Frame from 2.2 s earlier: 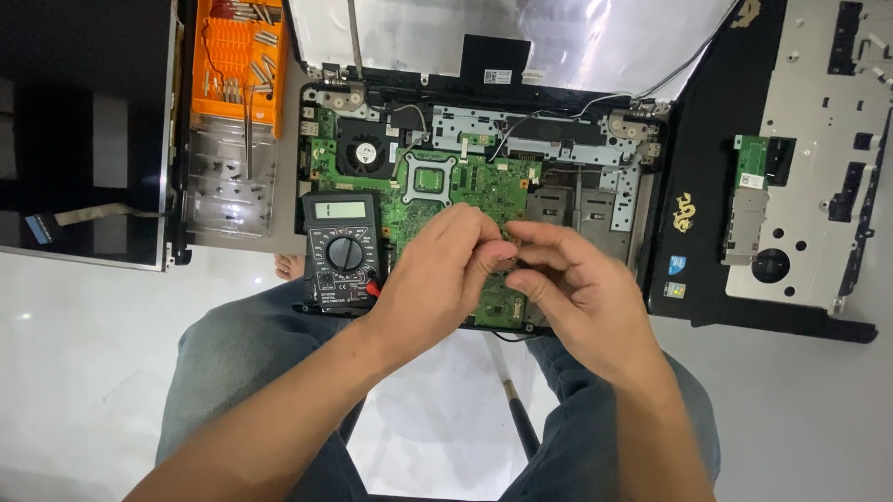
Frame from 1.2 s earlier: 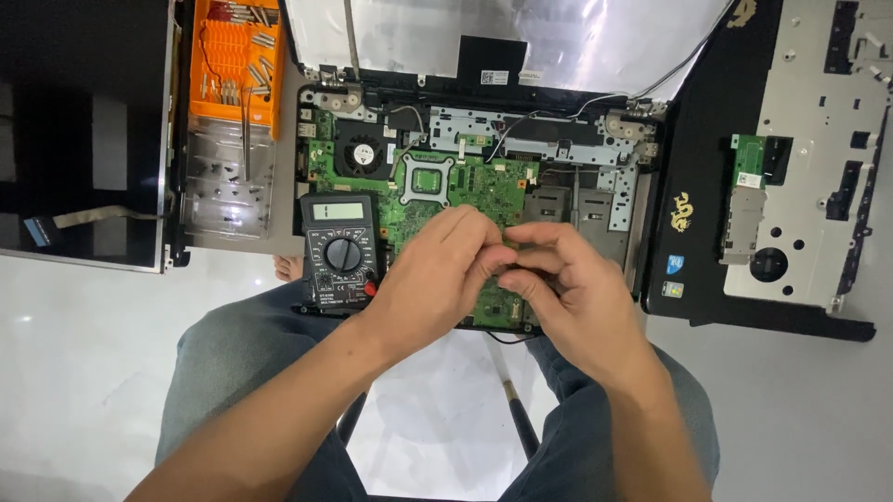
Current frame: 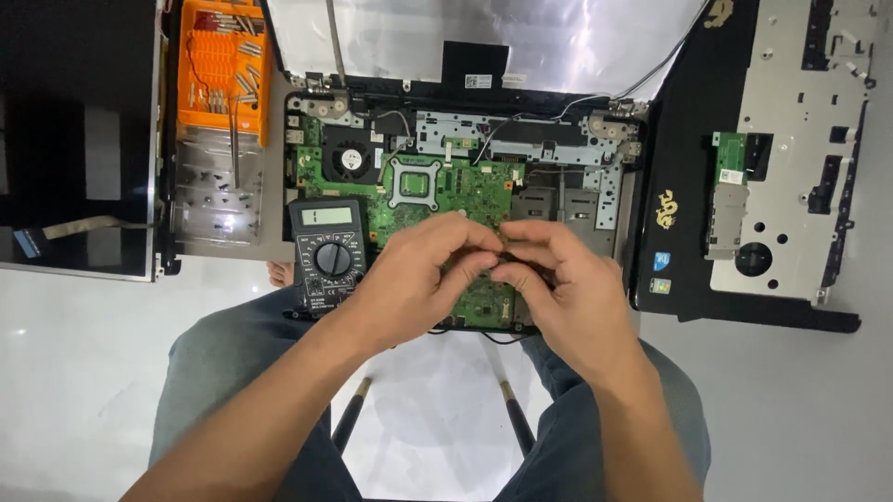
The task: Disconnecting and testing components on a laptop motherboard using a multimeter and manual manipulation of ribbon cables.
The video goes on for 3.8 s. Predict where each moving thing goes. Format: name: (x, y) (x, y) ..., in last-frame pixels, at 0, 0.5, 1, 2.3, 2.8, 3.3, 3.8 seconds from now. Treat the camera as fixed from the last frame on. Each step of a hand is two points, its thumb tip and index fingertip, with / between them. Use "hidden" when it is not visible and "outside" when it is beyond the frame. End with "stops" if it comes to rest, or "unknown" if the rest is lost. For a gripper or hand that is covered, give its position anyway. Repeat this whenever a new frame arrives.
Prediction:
black multimeter probe with lead: (525, 264) (515, 261) (512, 252) stops
right hand: (498, 271)/(507, 226) (508, 280)/(499, 217) (516, 268)/(510, 239) (513, 250)/(504, 242) (510, 249)/(504, 243) (514, 248)/(509, 240) (519, 248)/(504, 243)

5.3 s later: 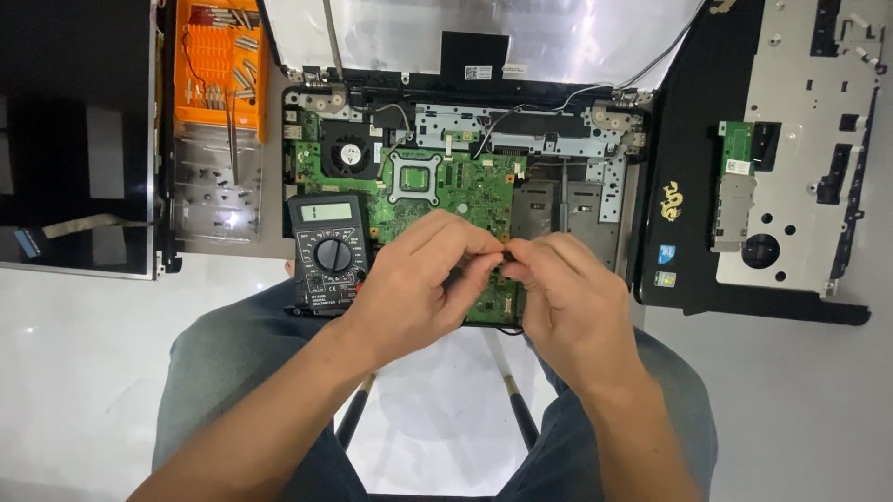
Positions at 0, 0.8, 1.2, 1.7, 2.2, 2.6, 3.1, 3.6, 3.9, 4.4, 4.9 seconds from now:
black multimeter probe with lead: (509, 255) (514, 255) (523, 270) (520, 268) (521, 265) (526, 276) (586, 208) (713, 201) (592, 216) (573, 220) (566, 224)
tiny thin metal wire: hidden hidden hidden (490, 216) (493, 215) hidden hidden hidden (443, 201) stops
left hand: (491, 248)/(499, 258) (486, 243)/(492, 247) (483, 233)/(488, 233) (473, 209)/(478, 218) (478, 211)/(480, 220) (474, 205)/(473, 213) (519, 266)/(528, 280) (457, 226)/(476, 237) (418, 195)/(437, 216) stops
right hand: (517, 254)/(502, 244) (522, 257)/(502, 248) (564, 226)/(501, 227) (533, 248)/(502, 236) (530, 243)/(502, 222) (529, 251)/(503, 224) (614, 192)/(617, 163) (742, 185)/(717, 170) (599, 223)/(579, 208) (587, 219)/(559, 212) (580, 219)/(547, 216)

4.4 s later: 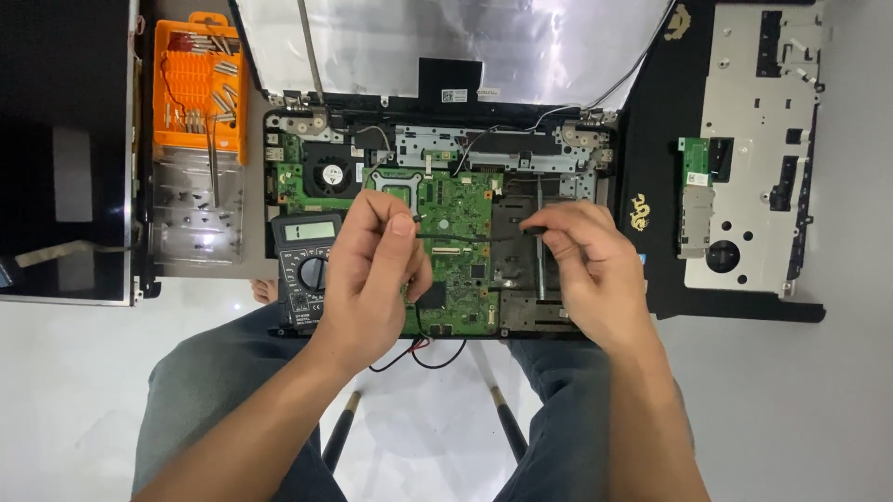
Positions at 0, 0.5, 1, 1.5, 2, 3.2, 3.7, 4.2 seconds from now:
black multimeter probe with lead: (537, 230) (532, 233) (525, 236) (530, 231) (542, 244) (527, 251) stops
tiny thin metal wire: (417, 219) (417, 215) hidden hidden hidden (465, 238) (470, 244) (471, 246)
left hand: (396, 211)/(414, 234) (395, 206)/(413, 228) (383, 196)/(402, 216) (398, 204)/(411, 225) (405, 210)/(417, 226) (447, 234)/(453, 243) (453, 241)/(456, 254) (453, 244)/(454, 258)
right hand: (552, 228)/(526, 223) (544, 229)/(515, 227) (539, 231)/(513, 229) (511, 237)/(501, 226) (512, 240)/(504, 263) (504, 248)/(502, 262) stops

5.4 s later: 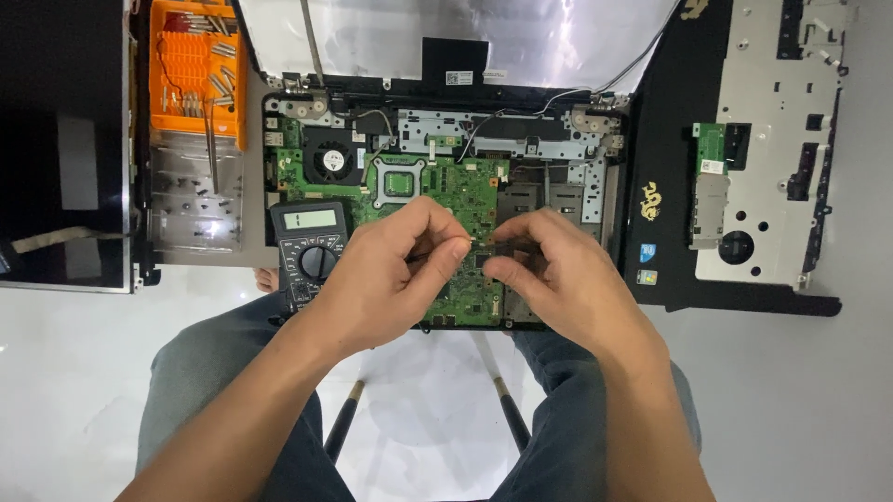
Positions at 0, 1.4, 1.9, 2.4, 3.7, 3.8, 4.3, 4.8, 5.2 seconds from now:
black multimeter probe with lead: (519, 250) (513, 267) (495, 271) (513, 280) (492, 326) (497, 328) (506, 336) (494, 347) (491, 348)
tiny thin metal wire: (474, 240) (475, 257) (466, 239) (457, 220) (453, 209) (452, 209) (486, 241) (483, 224) (475, 218)
left hand: (455, 239)/(457, 253) (459, 252)/(458, 265) (468, 252)/(467, 266) (440, 218)/(447, 229) (442, 211)/(448, 221) (440, 207)/(447, 220) (467, 238)/(472, 251) (467, 227)/(466, 230) (460, 215)/(469, 226)
right hand: (488, 263)/(497, 246) (494, 274)/(505, 278) (477, 283)/(497, 288) (500, 246)/(491, 304) (477, 279)/(464, 307) (480, 276)/(466, 305) (474, 284)/(467, 319) (464, 294)/(466, 320) (466, 286)/(454, 309)

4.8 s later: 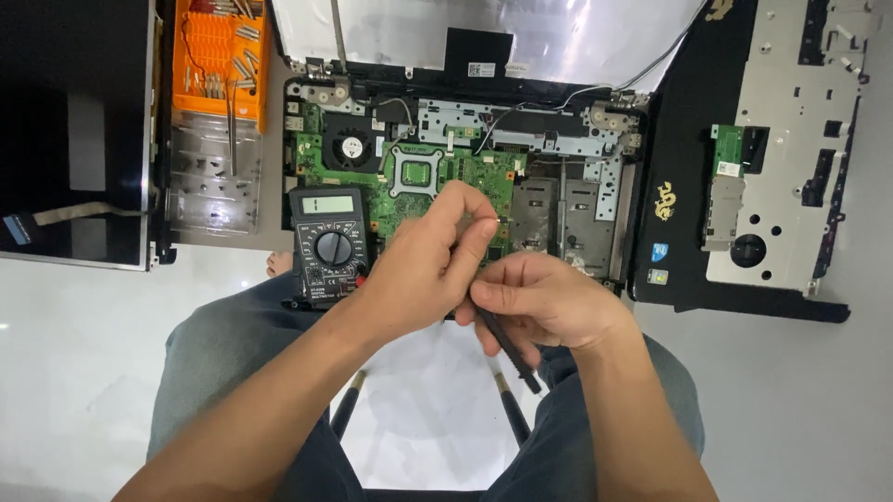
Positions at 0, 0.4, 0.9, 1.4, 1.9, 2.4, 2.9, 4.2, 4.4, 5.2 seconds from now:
black multimeter probe with lead: (507, 344) (503, 345) (513, 336) (510, 319) (486, 241) (522, 218) (525, 222) (530, 242) (522, 243) (491, 248)
tiny thin metal wire: (502, 220) (496, 213) (497, 231) hidden hidden hidden hidden (499, 224) (487, 229) (483, 246)
left hand: (486, 223)/(484, 226) (481, 210)/(488, 222) (481, 233)/(488, 236) (474, 221)/(479, 224) (411, 184)/(433, 193) (437, 216)/(458, 228) (441, 210)/(462, 225) (483, 226)/(491, 236) (475, 234)/(481, 239) (469, 259)/(466, 259)
right hand: (478, 290)/(479, 317) (481, 282)/(467, 305) (474, 286)/(476, 326) (468, 264)/(463, 303) (486, 258)/(467, 223) (542, 215)/(484, 217) (533, 218)/(505, 213) (535, 214)/(499, 246) (527, 223)/(500, 260) (493, 243)/(498, 294)

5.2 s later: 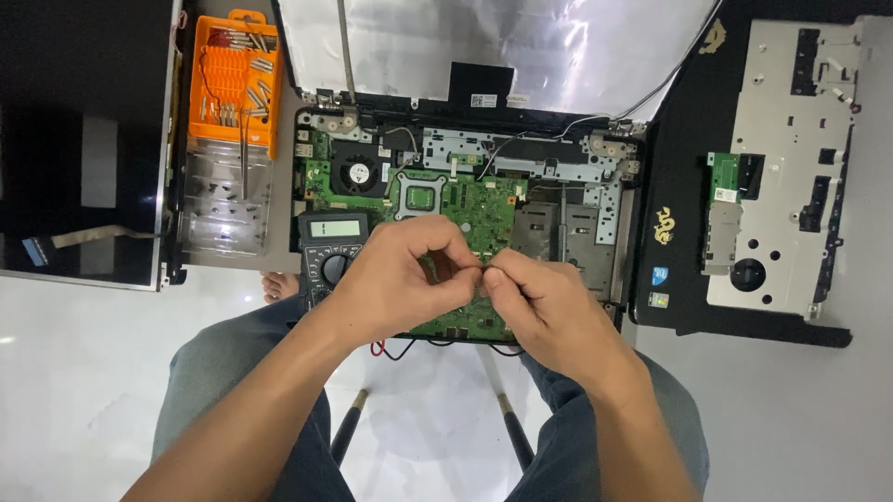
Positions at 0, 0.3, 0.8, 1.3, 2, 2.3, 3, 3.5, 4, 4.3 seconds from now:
black multimeter probe with lead: (491, 268) (493, 269) (511, 286) (519, 281) (527, 277) stops
left hand: (470, 278)/(467, 278) (473, 276)/(488, 260) (474, 260)/(484, 264) (467, 250)/(477, 255) (475, 256)/(480, 252) (475, 257)/(477, 253) stops
right hand: (493, 263)/(498, 312) (492, 267)/(499, 313) (494, 278)/(489, 310) (507, 287)/(504, 264) (511, 277)/(500, 262) (507, 279)/(501, 263) (506, 277)/(502, 259) (508, 277)/(506, 259) stops

